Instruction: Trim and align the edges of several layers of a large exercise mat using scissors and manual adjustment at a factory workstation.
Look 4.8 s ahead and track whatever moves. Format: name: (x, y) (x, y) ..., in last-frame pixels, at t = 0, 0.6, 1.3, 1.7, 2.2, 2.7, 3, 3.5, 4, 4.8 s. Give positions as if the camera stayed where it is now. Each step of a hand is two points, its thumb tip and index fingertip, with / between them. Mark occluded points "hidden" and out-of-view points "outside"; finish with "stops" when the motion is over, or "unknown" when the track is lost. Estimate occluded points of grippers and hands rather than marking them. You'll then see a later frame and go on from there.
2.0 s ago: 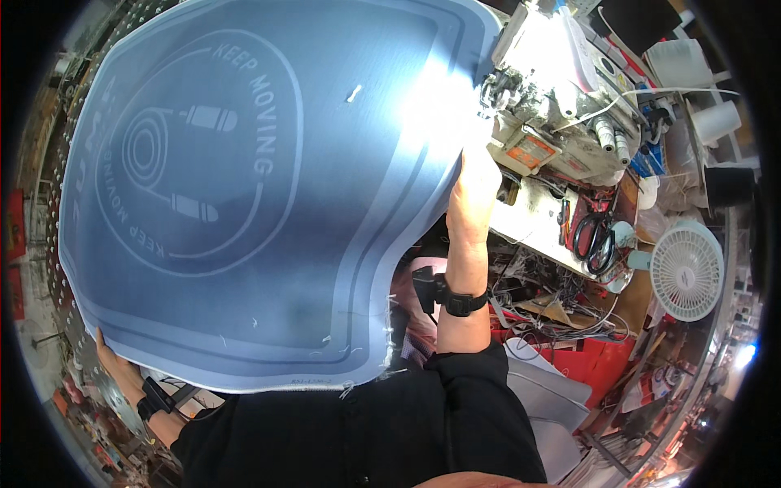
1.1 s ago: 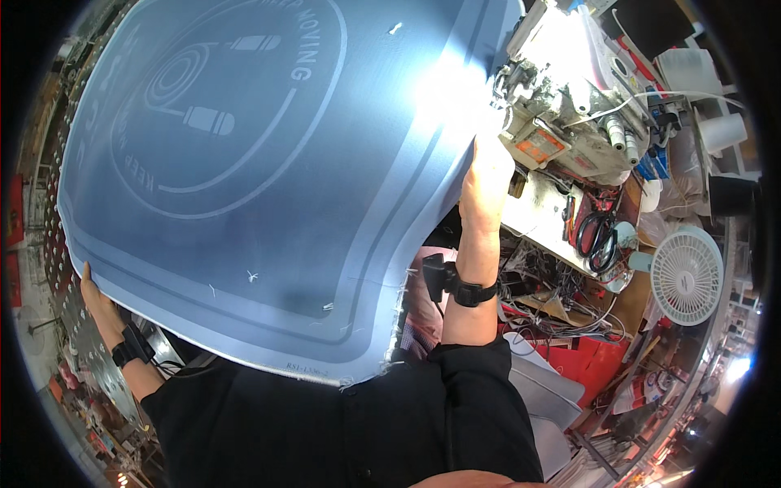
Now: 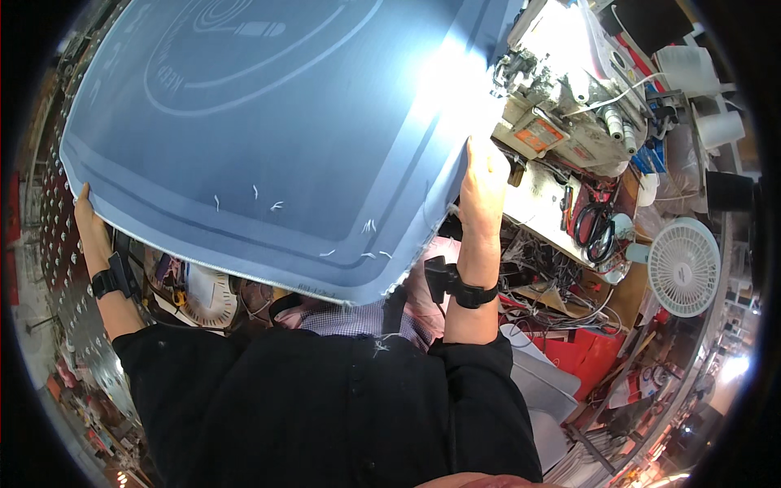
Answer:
blue exercise mat with grey backing: (275, 79) (287, 65) (303, 41) (307, 26) (303, 14) (292, 8) (279, 14) (263, 25) (241, 45) (221, 84)
left hand: (88, 182)/(99, 183) (92, 136)/(103, 142) (107, 92)/(117, 94) (116, 74)/(123, 78) (124, 71)/(126, 66) (128, 72)/(124, 59) (108, 95)/(109, 91) (105, 128)/(105, 126) (99, 176)/(105, 174) (139, 309)/(150, 294)
right hand: (473, 136)/(457, 141) (468, 149)/(453, 161) (455, 170)/(442, 170) (459, 158)/(446, 173) (390, 155)/(424, 113) (359, 112)/(367, 69) (367, 111)/(374, 71) (388, 113)/(378, 74) (398, 113)/(387, 79) (434, 131)/(413, 103)

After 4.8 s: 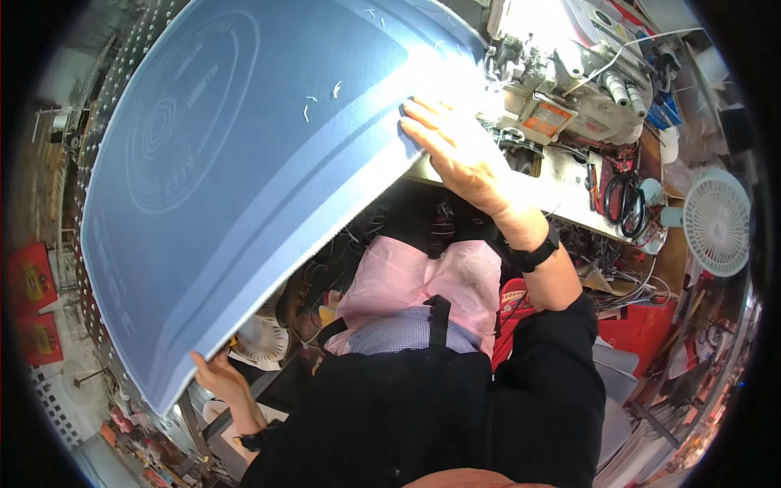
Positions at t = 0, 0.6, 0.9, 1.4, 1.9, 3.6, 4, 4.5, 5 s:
blue exercise mat with grey backing: (226, 140) (220, 175) (220, 184) (240, 175) (248, 219) (268, 219) (273, 209) (276, 202) (270, 214)
left hand: (191, 354)/(200, 339) (186, 434)/(185, 418) (72, 371)/(61, 355) (115, 315)/(108, 302) (147, 378)/(143, 366) (162, 411)/(162, 393) unknown
right hand: (439, 141)/(412, 119) (416, 173)/(385, 151) (344, 253)/(319, 232) (385, 260)/(360, 238) (441, 215)/(420, 220) (474, 171)/(460, 184) (484, 113)/(528, 97) (527, 129)/(535, 132) (481, 157)/(465, 172)

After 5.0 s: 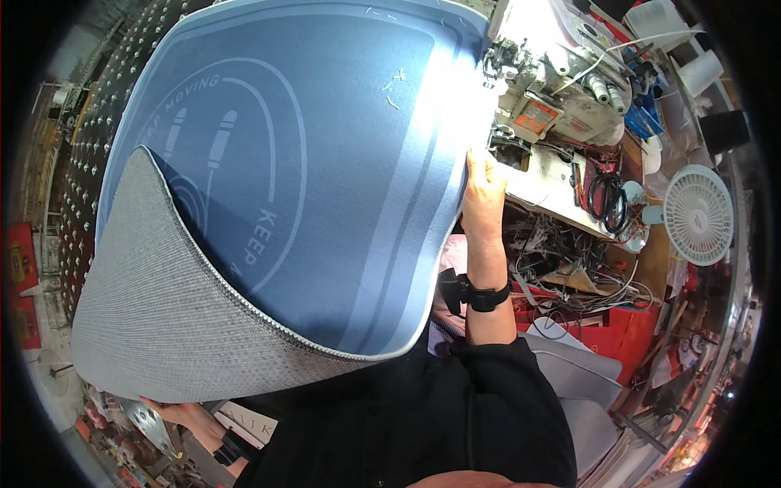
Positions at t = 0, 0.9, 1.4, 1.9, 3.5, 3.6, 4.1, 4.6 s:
blue exercise mat with grey backing: (271, 189) (276, 173) (277, 171) (276, 171) (283, 161) (284, 158) (286, 150) (290, 140)
left hand: (141, 395)/(142, 376) (140, 378)/(142, 359) (141, 376)/(143, 357) (139, 376)/(142, 357) (144, 375)/(146, 353) (144, 373)/(146, 351) (141, 365)/(144, 343) (136, 350)/(142, 328)
right hand: (477, 149)/(460, 163) (492, 86)/(507, 80) (504, 109)/(507, 109) (503, 108)/(504, 113) (480, 135)/(469, 153) (481, 135)/(469, 152) stops

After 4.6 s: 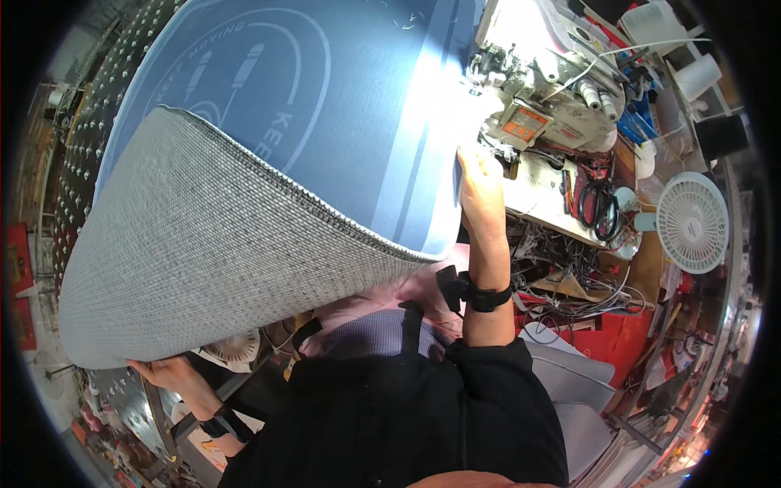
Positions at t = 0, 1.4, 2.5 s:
blue exercise mat with grey backing: (275, 149) (282, 108) (247, 132)
left hand: (129, 356)/(134, 334) (125, 305)/(129, 282) (110, 321)/(119, 295)
right hand: (463, 146)/(449, 157) (477, 117)/(460, 125) (473, 173)/(468, 163)

